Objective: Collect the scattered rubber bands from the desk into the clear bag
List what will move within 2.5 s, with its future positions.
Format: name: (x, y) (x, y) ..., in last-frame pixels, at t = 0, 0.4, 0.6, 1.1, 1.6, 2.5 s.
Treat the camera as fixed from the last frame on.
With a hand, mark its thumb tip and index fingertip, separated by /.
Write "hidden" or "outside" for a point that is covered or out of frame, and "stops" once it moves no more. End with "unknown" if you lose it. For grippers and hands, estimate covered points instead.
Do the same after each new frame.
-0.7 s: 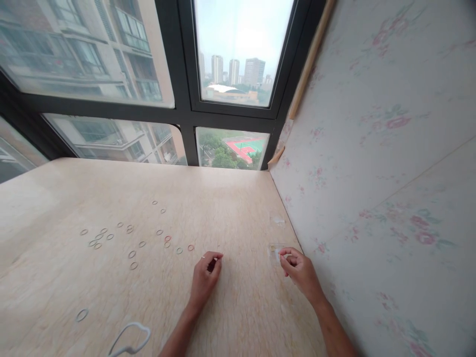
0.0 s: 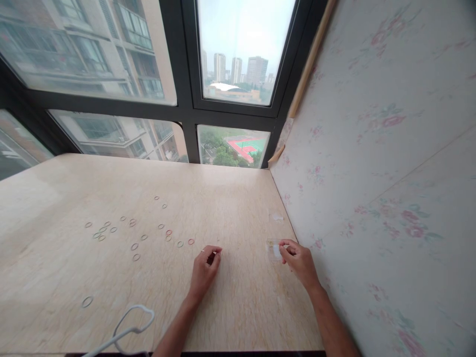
left hand: (217, 253)/(221, 252) (217, 254)/(221, 253) (217, 254)/(221, 253) (217, 255)/(221, 253) (163, 245)/(166, 238) (164, 247)/(163, 251)
right hand: (280, 247)/(278, 248) (278, 244)/(277, 244) (278, 243)/(278, 244) (260, 268)/(258, 270) (252, 278)/(252, 279) (256, 277)/(253, 279)

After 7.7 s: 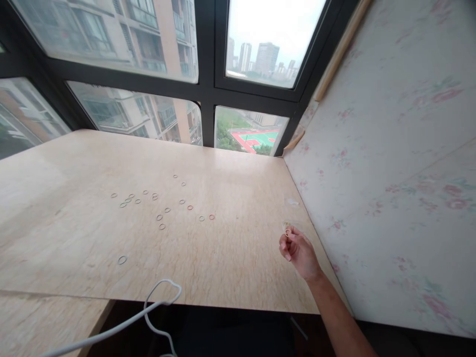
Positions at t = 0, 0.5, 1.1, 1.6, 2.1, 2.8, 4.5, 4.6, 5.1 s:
right hand: (288, 234)/(289, 237) (301, 224)/(301, 225) (299, 221)/(297, 221) (284, 250)/(280, 249) stops

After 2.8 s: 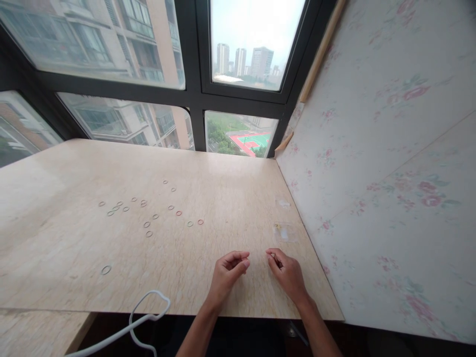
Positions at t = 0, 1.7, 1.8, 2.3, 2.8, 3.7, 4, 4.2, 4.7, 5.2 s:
dark rubber band: (147, 224) (147, 224) (147, 224) (147, 224) (147, 224) (147, 224) (147, 224) (145, 225) (158, 222) (230, 217)
left hand: (250, 261)/(250, 256) outside (271, 354)/outside (226, 301)/(237, 258) (205, 250)/(206, 236) (139, 230)/(141, 220) (143, 227)/(149, 219) (140, 230)/(149, 223) (158, 225)/(159, 221) (232, 220)/(231, 212)

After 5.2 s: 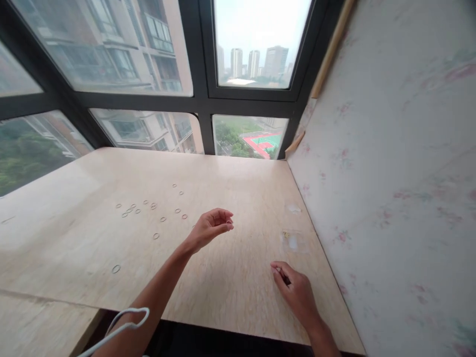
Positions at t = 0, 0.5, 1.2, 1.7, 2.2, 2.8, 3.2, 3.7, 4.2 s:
dark rubber band: (231, 223) (297, 228) hidden hidden hidden hidden hidden hidden hidden
gray-green rubber band: (177, 211) (177, 211) (177, 211) (177, 211) (177, 211) (184, 212) (199, 212) (226, 216) (300, 229)
left hand: (233, 226)/(232, 218) (298, 229)/(303, 230) (282, 230)/(286, 224) (217, 252)/(221, 252) (211, 258)/(217, 260) (210, 258)/(216, 257) (210, 257)/(215, 256) (210, 253)/(215, 253) (212, 253)/(215, 251)
right hand: (275, 269)/(271, 268) (276, 270)/(270, 267) (277, 271)/(271, 270) (271, 267)/(268, 269) (187, 217)/(188, 216) (180, 213)/(184, 210) (195, 212)/(198, 211) (225, 216)/(227, 212) (302, 225)/(301, 225)

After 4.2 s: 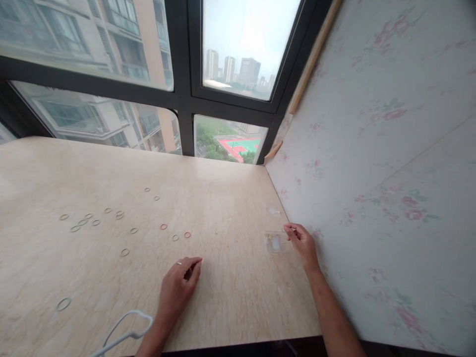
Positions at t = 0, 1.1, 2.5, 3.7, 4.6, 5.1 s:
red rubber band: (187, 234) (187, 234) (227, 229) (284, 235) (276, 243) hidden
left hand: (199, 265)/(201, 263) (185, 237)/(185, 231) (228, 232)/(227, 229) (279, 232)/(285, 232) (228, 268)/(236, 267) (223, 266)/(232, 258)
right hand: (286, 227)/(283, 227) (265, 275)/(260, 277) (267, 270)/(263, 277) (268, 268)/(267, 279) (209, 241)/(206, 242) (160, 230)/(163, 232)

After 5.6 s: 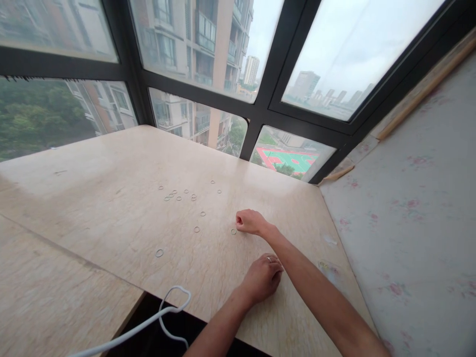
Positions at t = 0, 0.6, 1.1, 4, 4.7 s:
red rubber band: (237, 224) (292, 244) (345, 268) (337, 270) (337, 270)
gray rubber band: (213, 181) (213, 181) (213, 181) (215, 185) (312, 233)
right hand: (239, 224)/(239, 226) (298, 242)/(296, 236) (356, 265)/(349, 264) (307, 294)/(301, 284) (309, 294)/(303, 291)

